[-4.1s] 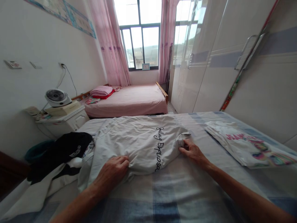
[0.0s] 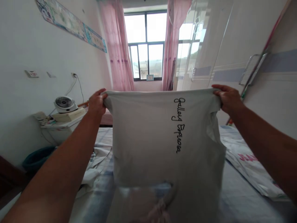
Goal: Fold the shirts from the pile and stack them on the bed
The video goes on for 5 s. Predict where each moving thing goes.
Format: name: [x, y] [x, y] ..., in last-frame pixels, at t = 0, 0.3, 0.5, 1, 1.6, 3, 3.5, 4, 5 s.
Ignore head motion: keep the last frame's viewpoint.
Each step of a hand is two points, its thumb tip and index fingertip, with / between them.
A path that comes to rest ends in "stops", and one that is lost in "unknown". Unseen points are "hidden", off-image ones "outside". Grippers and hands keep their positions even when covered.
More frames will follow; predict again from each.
pale green T-shirt with black script and lace sleeves: [165, 142] [170, 126] [167, 152] [164, 164] [163, 165] [163, 137] [165, 154] [161, 170] [158, 177]
left hand: [108, 96]/[105, 90] [101, 100]/[100, 92] [109, 152]/[111, 143] [102, 191]/[114, 176] [108, 183]/[116, 167] [116, 135]/[117, 132] [102, 156]/[105, 158] [130, 137]/[132, 133] [117, 149]/[120, 149]
right hand: [214, 93]/[214, 88] [241, 98]/[239, 90] [241, 152]/[232, 143] [239, 186]/[225, 173] [233, 183]/[221, 169] [215, 137]/[212, 134] [238, 154]/[230, 149] [194, 135]/[193, 134] [187, 144]/[188, 146]

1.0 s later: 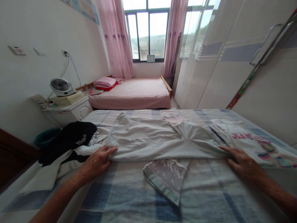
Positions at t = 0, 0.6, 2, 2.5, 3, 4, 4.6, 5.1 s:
pale green T-shirt with black script and lace sleeves: [162, 141] [161, 142] [162, 118] [164, 132] [159, 146] [156, 152] [157, 143] [155, 142]
left hand: [108, 160]/[118, 149] [112, 154]/[119, 143] [117, 114]/[118, 112] [105, 131]/[108, 134] [130, 118]/[132, 115] [118, 128]/[121, 128] [122, 108]/[121, 109] [124, 115]/[123, 109]
right hand: [227, 158]/[217, 148] [222, 155]/[214, 145] [213, 117]/[210, 115] [232, 132]/[226, 128] [193, 116]/[192, 116] [185, 124]/[186, 126] [190, 94]/[189, 95] [182, 107]/[183, 101]

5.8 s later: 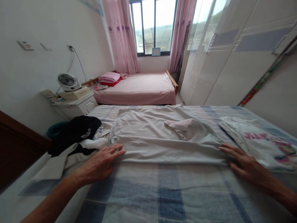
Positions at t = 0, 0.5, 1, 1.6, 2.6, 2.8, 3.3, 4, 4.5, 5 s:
left hand: [106, 162]/[125, 152] [110, 146]/[115, 142] [139, 137]/[141, 130] [157, 125]/[156, 121] [161, 128]/[161, 123] [161, 128]/[161, 123] [161, 128]/[160, 123] [186, 127]/[183, 121] [182, 113]/[183, 112] [152, 134]/[152, 134]
right hand: [228, 162]/[217, 150] [235, 157]/[227, 153] [202, 141]/[195, 131] [210, 122]/[208, 124] [207, 118]/[207, 119] [206, 119]/[204, 116] [228, 139]/[225, 143] [228, 146]/[224, 149] [222, 133]/[221, 135] [233, 147]/[226, 141]

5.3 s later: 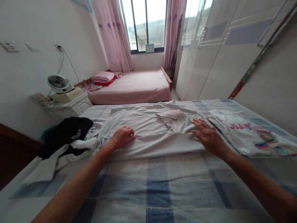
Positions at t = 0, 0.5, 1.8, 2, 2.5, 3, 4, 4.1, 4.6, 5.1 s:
left hand: [135, 136]/[133, 136] [120, 140]/[118, 139] [122, 146]/[124, 137] [131, 146]/[132, 136] [166, 121]/[167, 115] [161, 108]/[163, 107] [145, 134]/[142, 140] [147, 137]/[142, 142] [147, 133]/[143, 134] [157, 124]/[158, 124]
right hand: [194, 132]/[190, 123] [188, 136]/[187, 129] [188, 136]/[186, 129] [188, 136]/[186, 129] [191, 135]/[188, 129] [190, 135]/[188, 129] [205, 139]/[197, 130] [205, 138]/[197, 131] [205, 141]/[199, 140] [191, 136]/[187, 127]

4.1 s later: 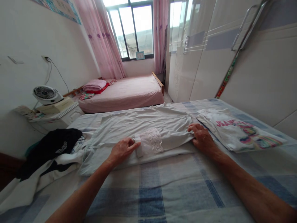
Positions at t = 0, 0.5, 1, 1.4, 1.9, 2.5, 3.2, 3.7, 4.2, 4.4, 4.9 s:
pale green T-shirt with black script and lace sleeves: [142, 136] [143, 136] [145, 135] [145, 134] [144, 134] [143, 134] [144, 138] [145, 137] [145, 136] [145, 136] [147, 140]
left hand: [138, 143]/[133, 149] [137, 139]/[134, 140] [147, 129]/[149, 129] [156, 128]/[157, 130] [154, 128]/[157, 130] [153, 127]/[155, 129] [169, 119]/[168, 116] [171, 121]/[171, 117] [136, 125]/[139, 127] [137, 128]/[141, 126] [129, 115]/[129, 113]
right hand: [195, 138]/[187, 132] [195, 141]/[189, 141] [181, 138]/[177, 129] [178, 142]/[175, 133] [178, 143]/[176, 133] [179, 143]/[176, 133] [187, 141]/[189, 137] [187, 142]/[189, 139] [183, 138]/[184, 134] [163, 130]/[162, 125] [158, 114]/[158, 112]

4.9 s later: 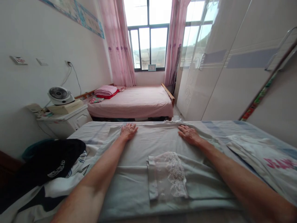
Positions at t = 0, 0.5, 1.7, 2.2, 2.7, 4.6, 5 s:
pale green T-shirt with black script and lace sleeves: [160, 164] [159, 164] [159, 163] [158, 163] [161, 162] [164, 172] [161, 166]
left hand: [141, 129]/[140, 126] [121, 130]/[126, 126] [112, 129]/[114, 130] [110, 131]/[112, 131] [103, 146]/[107, 144] [95, 161]/[102, 158] [113, 147]/[115, 148]
right hand: [176, 133]/[175, 129] [189, 125]/[189, 121] [192, 128]/[189, 121] [186, 123]/[186, 123] [202, 137]/[201, 135] unknown

